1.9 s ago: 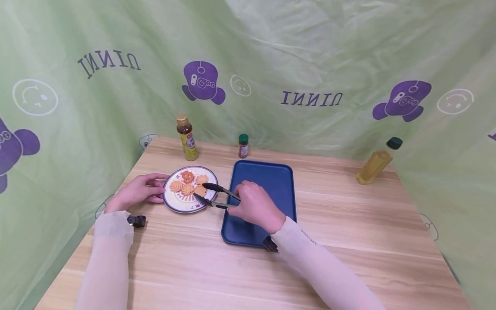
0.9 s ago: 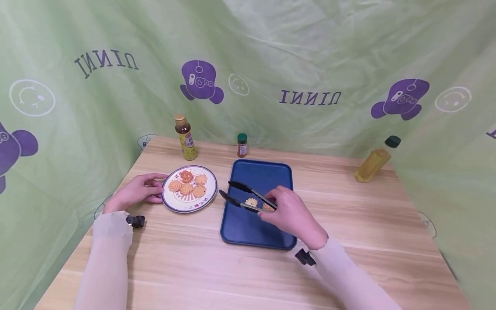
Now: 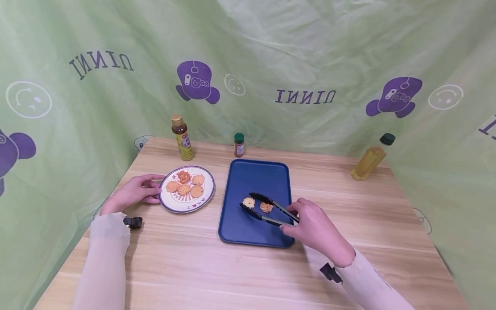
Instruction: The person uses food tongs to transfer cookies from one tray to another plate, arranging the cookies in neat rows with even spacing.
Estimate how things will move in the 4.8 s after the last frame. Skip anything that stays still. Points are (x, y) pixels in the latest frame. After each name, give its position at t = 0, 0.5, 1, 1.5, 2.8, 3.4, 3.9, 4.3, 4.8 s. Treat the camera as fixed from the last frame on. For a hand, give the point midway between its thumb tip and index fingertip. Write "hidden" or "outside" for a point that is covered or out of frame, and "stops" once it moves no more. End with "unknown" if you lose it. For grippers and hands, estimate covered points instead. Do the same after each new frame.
black-tipped metal food tongs: (273, 214) (273, 213) (273, 213) (270, 210) (202, 203) (195, 203) (196, 203) (211, 198) (256, 205)
pale round scalloped cookie: (249, 202) (249, 203) (249, 202) (246, 200) (177, 197) (171, 198) stops
right hand: (286, 222) (286, 221) (286, 221) (282, 218) (211, 209) (203, 208) (204, 208) (222, 206) (268, 214)

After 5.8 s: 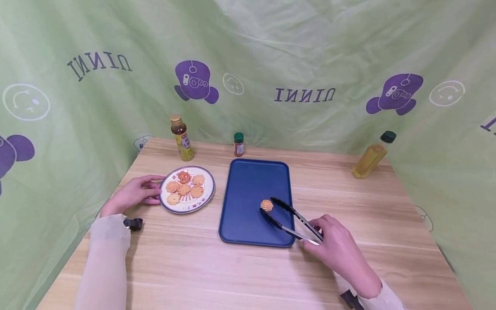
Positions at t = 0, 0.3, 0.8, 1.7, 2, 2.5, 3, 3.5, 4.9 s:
black-tipped metal food tongs: (291, 222) (292, 222) (292, 222) (262, 214) (249, 212) (225, 207) (212, 206) (211, 207) (236, 199)
golden swirl cookie: (267, 205) (267, 205) (266, 205) (237, 199) (222, 198) (200, 197) (187, 199) stops
right hand: (307, 235) (307, 236) (307, 236) (278, 226) (264, 223) (239, 216) (224, 212) (223, 211) (248, 208)

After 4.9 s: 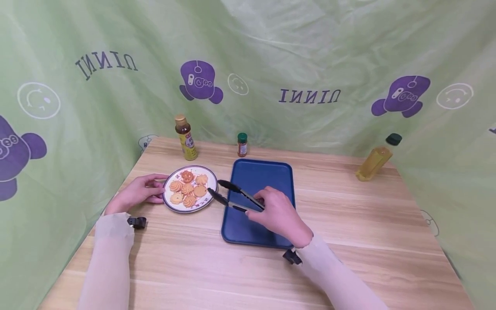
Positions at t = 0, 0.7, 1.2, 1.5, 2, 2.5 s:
black-tipped metal food tongs: (239, 199) (300, 192) (334, 198) (340, 200) (343, 202) (343, 203)
right hand: (251, 209) (309, 202) (340, 209) (347, 212) (351, 218) (351, 221)

